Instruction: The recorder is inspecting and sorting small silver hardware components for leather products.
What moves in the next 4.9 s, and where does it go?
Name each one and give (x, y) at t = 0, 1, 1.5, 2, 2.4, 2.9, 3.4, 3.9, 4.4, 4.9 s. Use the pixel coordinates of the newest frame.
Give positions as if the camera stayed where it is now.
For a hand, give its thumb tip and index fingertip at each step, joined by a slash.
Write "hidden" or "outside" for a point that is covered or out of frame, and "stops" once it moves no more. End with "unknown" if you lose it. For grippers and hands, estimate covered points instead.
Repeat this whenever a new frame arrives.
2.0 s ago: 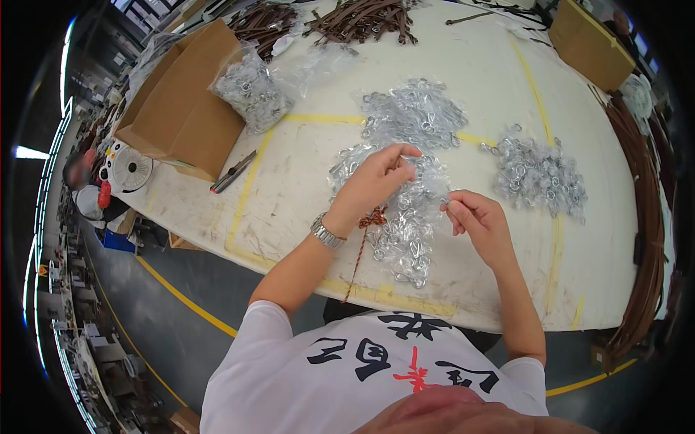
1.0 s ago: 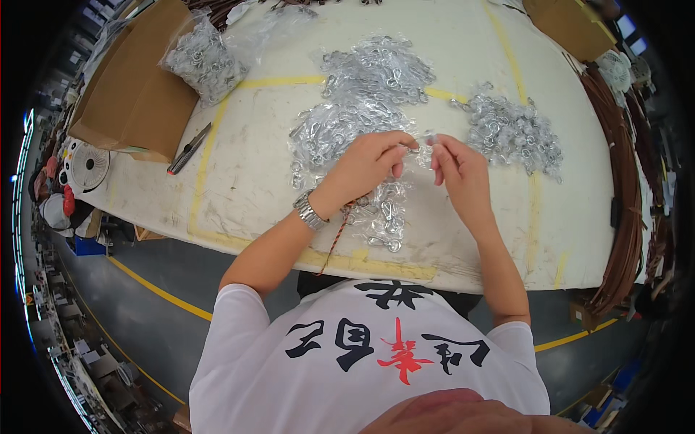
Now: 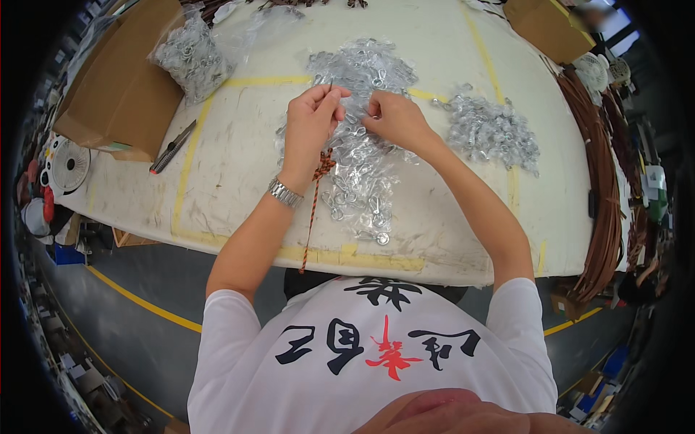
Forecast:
awl with braided orange cord: (325, 161) (317, 158) (325, 162) (336, 170) (345, 182) (348, 188) (358, 202) (355, 197) (347, 189) (354, 187)
silver snap hook in plastic sleeve: hidden (367, 111) (372, 117) (398, 133) (394, 144) (401, 142) (402, 152) (399, 143) (395, 146) (394, 142)
left hand: (338, 91)/(350, 94) (337, 93)/(344, 92) (365, 108)/(365, 102) (371, 107)/(374, 111) (386, 135)/(386, 142) (394, 140)/(391, 146) (407, 159)/(405, 168) (399, 149)/(398, 157) (388, 145)/(390, 145) (391, 137)/(393, 137)
right hand: (367, 120)/(377, 116) (369, 118)/(377, 114) (374, 120)/(372, 123) (406, 135)/(402, 133) (408, 144)/(404, 138) (418, 137)/(407, 145) (418, 140)/(414, 141) (419, 134)/(401, 133) (426, 131)/(405, 131) (432, 128)/(410, 129)

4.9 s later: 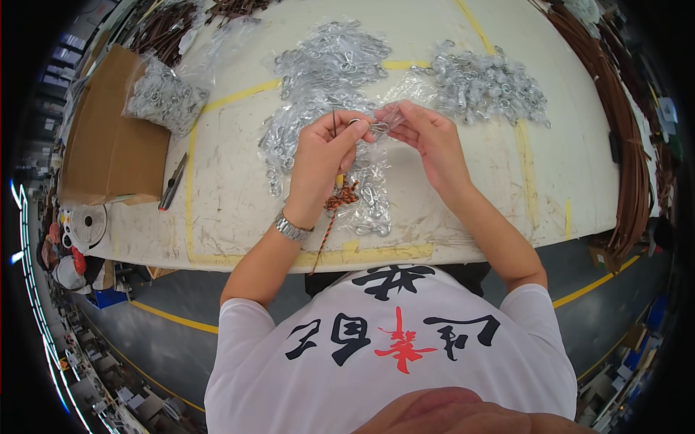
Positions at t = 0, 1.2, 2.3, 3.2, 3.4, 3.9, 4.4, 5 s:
awl with braided orange cord: (341, 184) (329, 185) (341, 189) (324, 209) (346, 200) (327, 225) (339, 178) (338, 175)
silver snap hook in plastic sleeve: (372, 127) (394, 122) (377, 138) (382, 134) (382, 138) (379, 127) hidden hidden
left hand: (366, 123)/(371, 122) (362, 118)/(367, 121) (372, 133)/(368, 134) (370, 139)/(382, 116) (375, 144)/(390, 124) (371, 133)/(380, 117) (360, 121)/(372, 124) (356, 115)/(368, 119)
right hand: (410, 101)/(389, 108) (398, 116)/(391, 98) (383, 145)/(378, 137) (390, 131)/(383, 131) (391, 134)/(381, 131) (391, 129)/(383, 126) (399, 75)/(398, 67) (395, 71)/(392, 64)

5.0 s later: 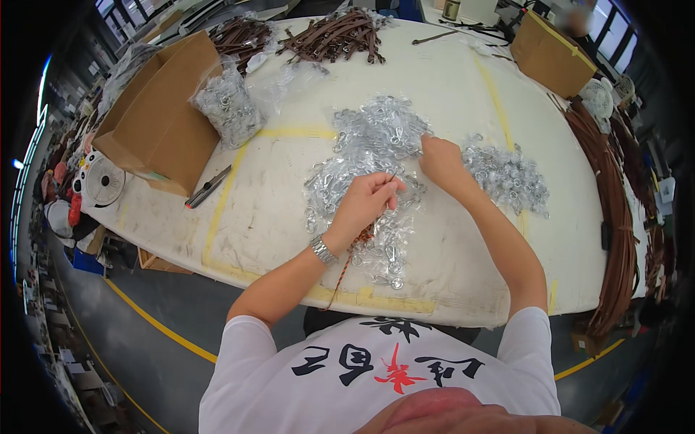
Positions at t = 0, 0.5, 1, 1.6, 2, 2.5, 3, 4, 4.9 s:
awl with braided orange cord: (367, 230) (359, 235) (366, 236) (371, 238) (377, 247) (379, 246) (376, 244) (358, 233) (371, 238)
silver snap hook in plastic sleeve: (424, 135) (412, 198) (413, 200) (414, 198) (423, 205) (420, 201) (412, 197) (415, 188) (408, 207)
left hand: (395, 183)/(403, 189) (401, 190)/(400, 189) (403, 195)/(405, 200) (404, 193)/(405, 201) (413, 208)/(417, 209) (415, 206)/(418, 212) (411, 203)/(415, 207) (399, 190)/(404, 198) (405, 197)/(401, 200)
right hand: (429, 153)/(429, 145) (418, 198)/(420, 196) (420, 200)/(420, 196) (429, 190)/(421, 188) (435, 187)/(431, 195) (429, 190)/(417, 191) (428, 191)/(411, 193) (424, 185)/(410, 190) (408, 210)/(406, 212)

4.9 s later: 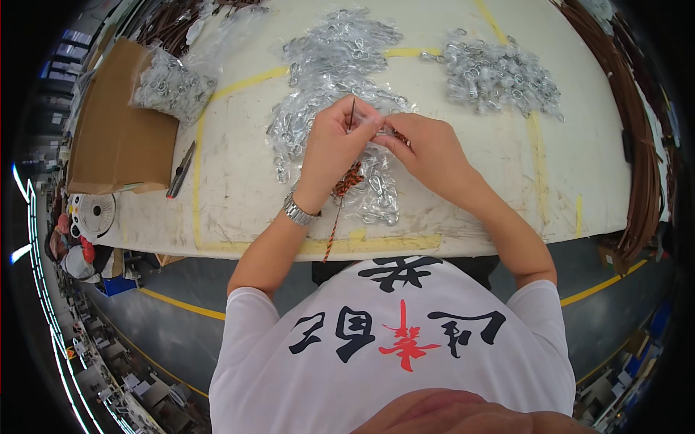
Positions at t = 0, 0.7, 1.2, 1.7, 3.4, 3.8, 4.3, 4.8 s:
awl with braided orange cord: (350, 174) (342, 164) (357, 176) (347, 178) (346, 178) (350, 178) (365, 183) (363, 174)
silver snap hook in plastic sleeve: (384, 128) (384, 128) (387, 121) (424, 84) hidden hidden hidden hidden
silver snap hook in plastic sleeve: hidden hidden hidden hidden (402, 134) (400, 130) (418, 132) (417, 112)
left hand: (378, 117)/(375, 122) (362, 113)/(371, 109) (383, 126)/(399, 110) (373, 116)/(384, 114) (397, 134)/(392, 143) (395, 133)/(388, 136) (406, 129)/(395, 139) (410, 130)/(404, 133)
right hand: (384, 132)/(385, 133) (396, 126)/(388, 138) (396, 119)/(386, 117) (434, 92)/(429, 80) (413, 127)/(407, 135) (408, 120)/(405, 124) (427, 115)/(422, 121) (428, 107)/(423, 102)

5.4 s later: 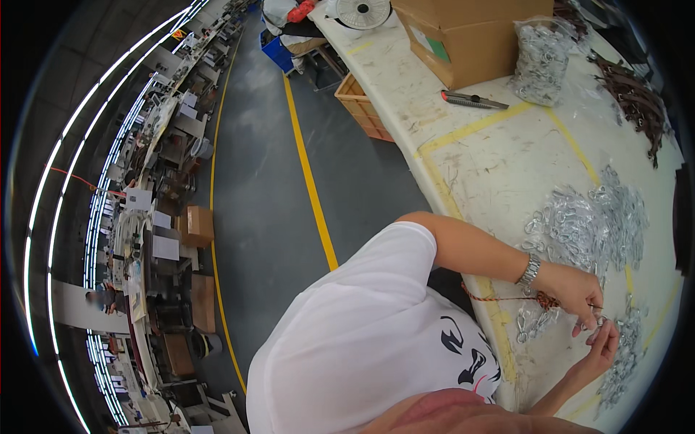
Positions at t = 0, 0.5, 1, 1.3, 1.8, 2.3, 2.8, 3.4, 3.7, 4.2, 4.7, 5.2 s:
awl with braided orange cord: (548, 299) (546, 300) (545, 295) (544, 293) (548, 289) (553, 285) (548, 302) (550, 282) (551, 290) (542, 287) (542, 279) (538, 287)
silver snap hook in plastic sleeve: (599, 320) (587, 312) (592, 306) (589, 301) (597, 291) (595, 292) (594, 295) (595, 301) (577, 310) (584, 303) (578, 307) (584, 301)
left hand: (589, 328)/(581, 321) (583, 319)/(577, 324) (584, 307)/(583, 310) (582, 306)/(580, 310) (593, 291)/(590, 295) (597, 283)/(597, 286) (593, 297)/(598, 289) (597, 283)/(596, 288) (591, 301)/(588, 304) (587, 300)/(586, 295) (580, 298)/(587, 298) (580, 301)/(593, 304)
right hand: (608, 324)/(604, 323) (610, 312)/(606, 309) (610, 312)/(602, 298) (601, 308)/(591, 293) (611, 315)/(602, 300) (611, 313)/(601, 299) (606, 311)/(601, 293) (602, 305)/(610, 285) (585, 308)/(587, 286) (581, 309)/(579, 302) (584, 312)/(570, 307) (587, 307)/(579, 300)

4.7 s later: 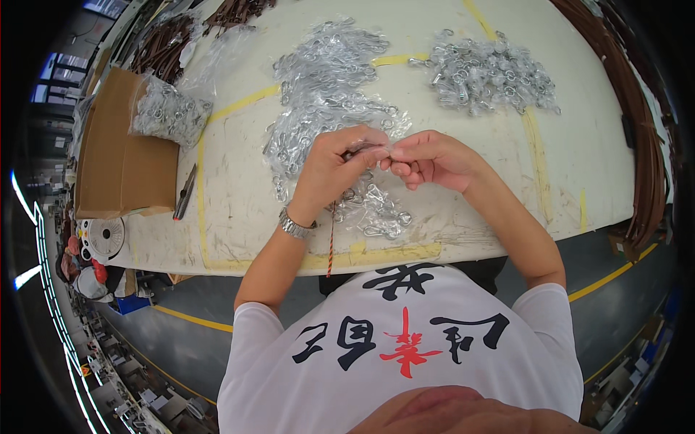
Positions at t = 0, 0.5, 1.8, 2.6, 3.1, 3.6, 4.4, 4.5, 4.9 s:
awl with braided orange cord: (335, 202) (341, 207) (324, 192) (336, 201) (351, 193) (355, 200) (354, 200) (355, 201) (334, 195)
silver snap hook in plastic sleeve: hidden hidden (391, 94) (391, 131) (394, 131) (400, 140) (389, 135) (390, 137) (374, 122)
left hand: (378, 150)/(384, 138) (380, 152)/(397, 128) (340, 111)/(351, 112) (371, 126)/(367, 142) (387, 139)/(392, 140) (395, 154)/(404, 155) (383, 145)/(386, 149) (387, 149)/(392, 153) (366, 132)/(371, 133)
right hand: (396, 148)/(384, 165) (393, 140)/(384, 149) (397, 99)/(399, 97) (404, 127)/(398, 130) (404, 125)/(399, 127) (416, 109)/(405, 114) (398, 117)/(386, 121) (401, 121)/(389, 125) (410, 97)/(396, 108)

